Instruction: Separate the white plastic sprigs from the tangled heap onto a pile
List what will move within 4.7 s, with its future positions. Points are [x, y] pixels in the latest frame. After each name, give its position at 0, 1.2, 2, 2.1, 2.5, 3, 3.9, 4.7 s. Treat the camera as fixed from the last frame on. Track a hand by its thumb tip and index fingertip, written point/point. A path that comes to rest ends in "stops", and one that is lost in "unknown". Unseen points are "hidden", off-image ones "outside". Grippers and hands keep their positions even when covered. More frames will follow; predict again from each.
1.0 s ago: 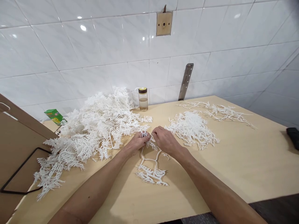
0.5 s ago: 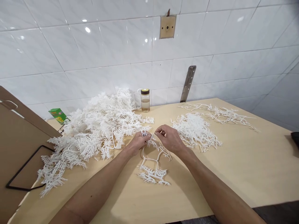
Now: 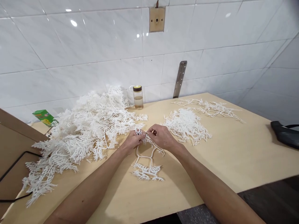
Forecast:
white plastic branch with sprigs: [148, 156] [149, 158] [153, 155] [153, 153] [153, 153] [154, 154] [153, 153] [153, 155]
left hand: [149, 134]/[143, 139] [152, 135]/[142, 141] [145, 128]/[143, 134] [144, 127]/[142, 133] [143, 125]/[143, 129] [149, 132]/[147, 135] [151, 132]/[146, 135] [153, 137]/[146, 143]
right hand: [149, 133]/[148, 135] [149, 133]/[147, 136] [168, 120]/[167, 120] [159, 123]/[158, 126] [151, 133]/[151, 134] [152, 131]/[153, 133] [153, 133]/[153, 135] [153, 134]/[153, 137]

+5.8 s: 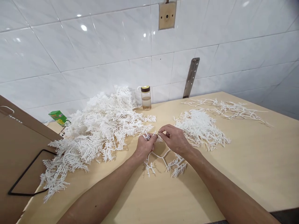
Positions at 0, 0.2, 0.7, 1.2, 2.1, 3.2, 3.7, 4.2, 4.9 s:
right hand: [160, 133]/[159, 134] [160, 133]/[159, 135] [160, 134]/[159, 135] [162, 135]/[160, 137] [162, 138]/[161, 139] [159, 134]/[157, 135] [160, 135]/[158, 136] [160, 136]/[160, 138] [182, 122]/[182, 122]

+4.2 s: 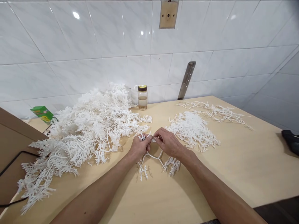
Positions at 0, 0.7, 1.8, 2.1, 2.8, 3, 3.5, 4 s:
right hand: [157, 137]/[156, 139] [178, 124]/[177, 123] [155, 139]/[154, 142] [155, 138]/[154, 142] [155, 137]/[155, 140] [170, 128]/[169, 130] [154, 135]/[153, 137] [153, 138]/[152, 142]

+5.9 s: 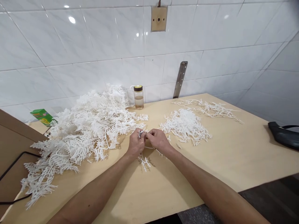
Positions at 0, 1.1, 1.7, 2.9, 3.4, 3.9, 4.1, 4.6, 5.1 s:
white plastic branch with sprigs: [149, 150] [148, 148] [147, 150] [157, 145] [158, 143] [156, 151] [156, 151] [155, 146] [154, 141]
left hand: [145, 132]/[144, 136] [146, 130]/[143, 135] [145, 130]/[141, 135] [150, 136]/[158, 132] [153, 145]/[157, 146] [152, 142]/[153, 141] [152, 143]/[153, 144] [151, 139]/[152, 141] [152, 138]/[152, 138]
right hand: [149, 135]/[148, 138] [147, 134]/[146, 133] [145, 140]/[145, 145] [166, 132]/[165, 133] [171, 131]/[170, 135] [176, 124]/[174, 124] [166, 130]/[165, 131] [160, 133]/[161, 134] [158, 130]/[161, 134]

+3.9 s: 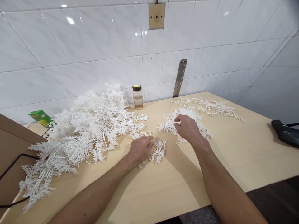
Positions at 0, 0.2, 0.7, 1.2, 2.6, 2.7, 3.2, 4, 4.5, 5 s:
white plastic branch with sprigs: [156, 151] [155, 151] [154, 147] [153, 141] [149, 143] [149, 143] [148, 142] [150, 145] [147, 142] [146, 141]
left hand: [152, 143]/[153, 141] [152, 143]/[153, 144] [150, 139]/[151, 142] [151, 138]/[151, 139] [154, 136]/[147, 136] [153, 136]/[146, 137] [148, 133]/[148, 136] [149, 134]/[147, 140] [149, 131]/[149, 134] [147, 133]/[145, 138]
right hand: [176, 123]/[173, 123] [165, 130]/[164, 131] [159, 133]/[160, 134] [157, 130]/[161, 134] [156, 138]/[146, 137] [156, 138]/[146, 137] [155, 128]/[153, 126] [153, 133]/[153, 134] [147, 136]/[156, 139] [150, 135]/[155, 138]

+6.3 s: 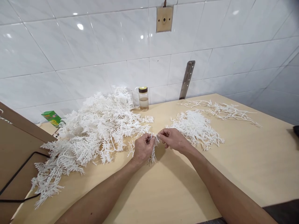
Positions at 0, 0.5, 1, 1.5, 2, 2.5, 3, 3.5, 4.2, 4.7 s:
right hand: [158, 135]/[159, 139] [163, 133]/[162, 136] [159, 134]/[158, 138] [159, 137]/[158, 139] [176, 128]/[176, 127] [158, 138]/[157, 141] [179, 126]/[177, 127] [156, 138]/[156, 142] stops

